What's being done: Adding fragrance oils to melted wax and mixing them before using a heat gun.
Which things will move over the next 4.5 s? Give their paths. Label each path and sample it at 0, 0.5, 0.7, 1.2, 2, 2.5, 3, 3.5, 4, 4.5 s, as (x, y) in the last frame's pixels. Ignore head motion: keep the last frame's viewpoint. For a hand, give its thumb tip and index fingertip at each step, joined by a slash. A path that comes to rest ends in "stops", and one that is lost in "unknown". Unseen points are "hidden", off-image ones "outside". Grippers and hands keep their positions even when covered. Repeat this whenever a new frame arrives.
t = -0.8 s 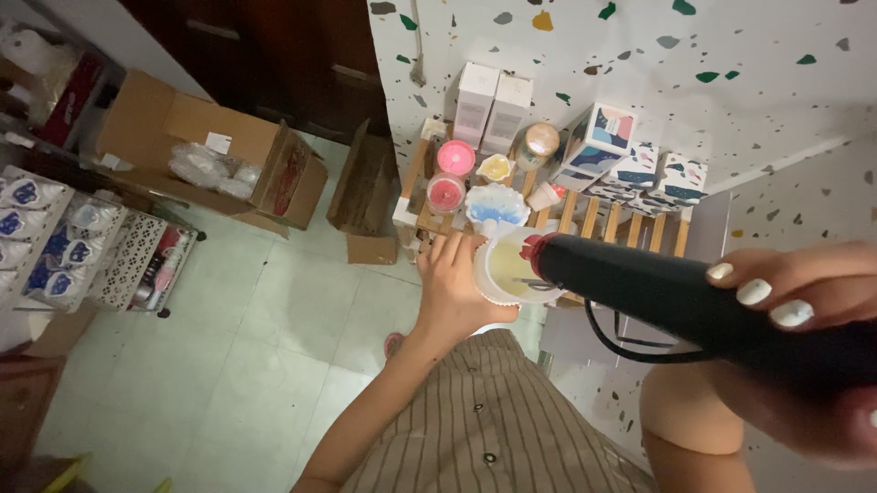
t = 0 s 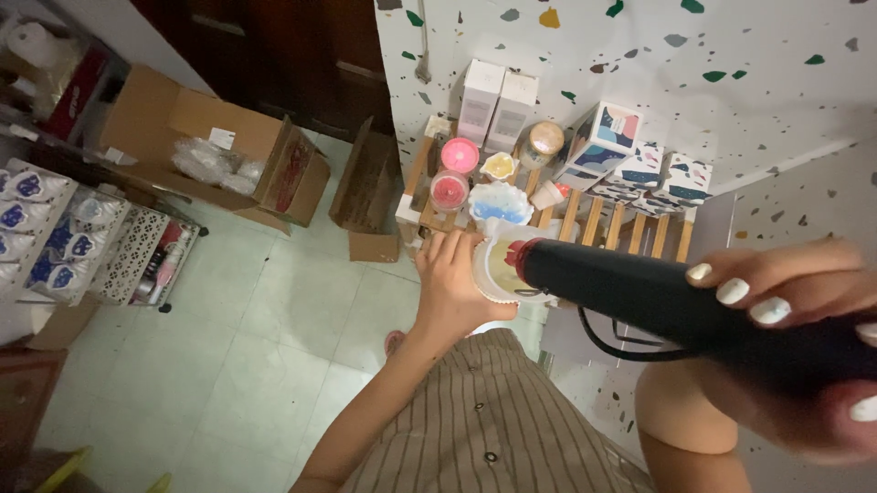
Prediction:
left hand: (510, 301)/(484, 239) (504, 301)/(476, 237) (501, 298)/(474, 235) (511, 292)/(463, 226) (513, 282)/(464, 223) (511, 276)/(465, 222) (505, 277)/(457, 220) (502, 272)/(453, 220) (505, 281)/(457, 225) (498, 278)/(460, 227)
right hand: (704, 347)/(825, 340) (713, 349)/(829, 328) (727, 354)/(830, 326) (713, 357)/(823, 335) (756, 355)/(809, 319) (802, 385)/(796, 330) (765, 369)/(800, 317) (736, 359)/(785, 311) (798, 374)/(780, 330) (797, 368)/(777, 324)

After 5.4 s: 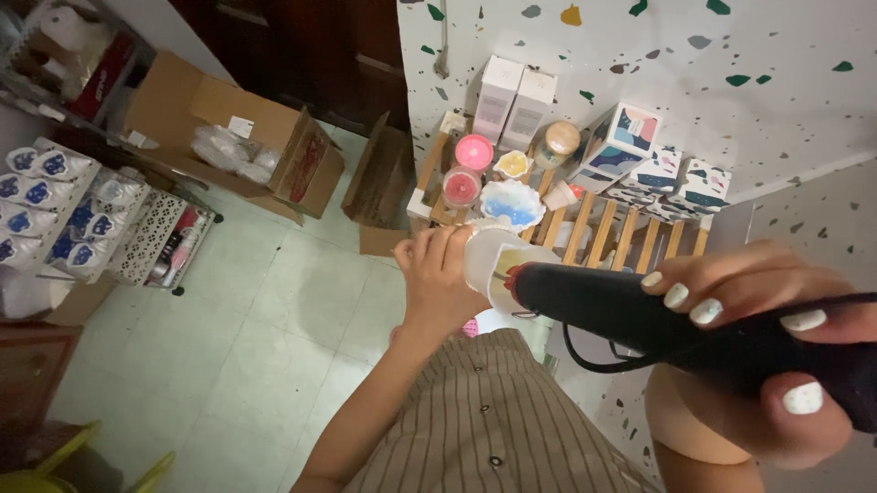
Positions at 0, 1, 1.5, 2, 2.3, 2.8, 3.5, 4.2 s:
right hand: (781, 384)/(775, 338) (773, 375)/(775, 327) (770, 373)/(768, 333) (760, 378)/(767, 339) (746, 373)/(760, 341) (734, 376)/(756, 337) (751, 382)/(766, 354) (768, 368)/(769, 338)

